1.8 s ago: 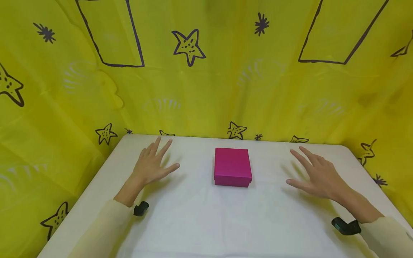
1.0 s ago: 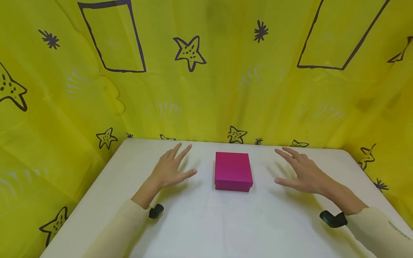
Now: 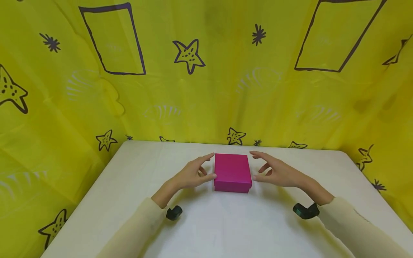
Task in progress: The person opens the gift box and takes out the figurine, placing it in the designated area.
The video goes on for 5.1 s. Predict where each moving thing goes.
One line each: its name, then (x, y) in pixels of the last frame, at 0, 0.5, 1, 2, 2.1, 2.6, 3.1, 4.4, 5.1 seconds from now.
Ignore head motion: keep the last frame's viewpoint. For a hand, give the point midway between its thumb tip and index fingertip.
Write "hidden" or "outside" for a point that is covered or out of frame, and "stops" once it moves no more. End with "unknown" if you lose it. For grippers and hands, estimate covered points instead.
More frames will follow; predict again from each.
magenta gift box lid: (232, 170) (233, 170) (233, 169) (233, 167) (233, 165) (235, 148) (234, 145) (233, 138) (232, 144)
left hand: (218, 165) (221, 166) (221, 167) (222, 164) (222, 162) (222, 147) (222, 144) (218, 134) (216, 148)
right hand: (255, 166) (251, 166) (250, 166) (251, 164) (252, 161) (255, 145) (254, 142) (255, 134) (253, 143)

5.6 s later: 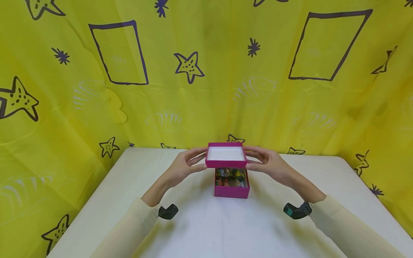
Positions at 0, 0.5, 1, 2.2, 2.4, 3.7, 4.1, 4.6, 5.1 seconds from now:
magenta gift box lid: (226, 155) (216, 160) (200, 164) (169, 172) (167, 175) (163, 180) stops
left hand: (210, 158) (201, 164) (185, 170) (154, 178) (152, 179) (149, 182) (150, 184) unknown
right hand: (248, 157) (238, 162) (220, 168) (188, 177) (185, 180) (180, 184) stops

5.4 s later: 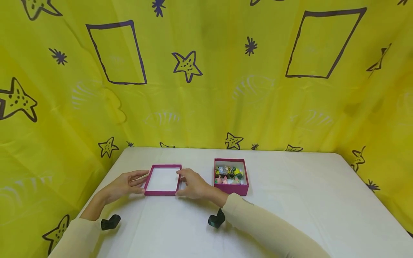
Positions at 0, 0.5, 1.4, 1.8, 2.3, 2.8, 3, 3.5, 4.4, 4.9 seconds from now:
left hand: (149, 182) (149, 175) (154, 169) (161, 166) (168, 164) (185, 164) (194, 165) (211, 167) (219, 172) (219, 172)
right hand: (178, 184) (179, 180) (186, 178) (200, 174) (222, 165) (233, 162) (234, 162) (233, 162) (230, 167) (229, 171)

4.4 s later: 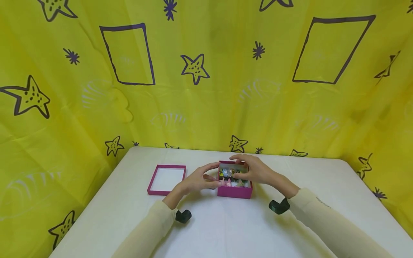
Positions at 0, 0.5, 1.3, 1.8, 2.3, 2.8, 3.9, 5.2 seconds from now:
small gray figurine: (230, 173) (230, 173) (231, 173) (231, 172) (232, 170) (237, 165) (260, 162) (265, 166)
right hand: (234, 169) (233, 173) (231, 174) (232, 174) (234, 171) (239, 168) (262, 164) (267, 168)

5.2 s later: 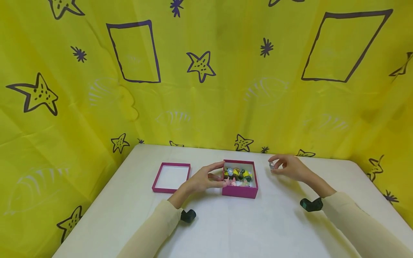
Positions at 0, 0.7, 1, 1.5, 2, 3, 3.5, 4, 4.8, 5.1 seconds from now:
right hand: (273, 168) (270, 173) (269, 173) (269, 174) (269, 174) (275, 170) (271, 165) (261, 163) (245, 168) (240, 170)

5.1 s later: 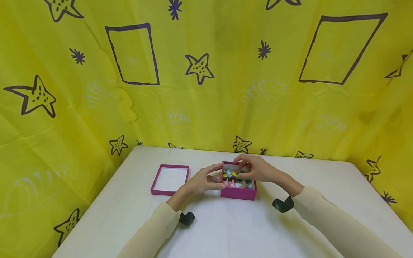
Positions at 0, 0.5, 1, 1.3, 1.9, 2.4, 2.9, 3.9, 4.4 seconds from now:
small light blue figurine: (229, 173) (229, 173) (229, 173) (229, 173) (229, 173) (229, 173) (231, 173) (234, 171) (238, 169)

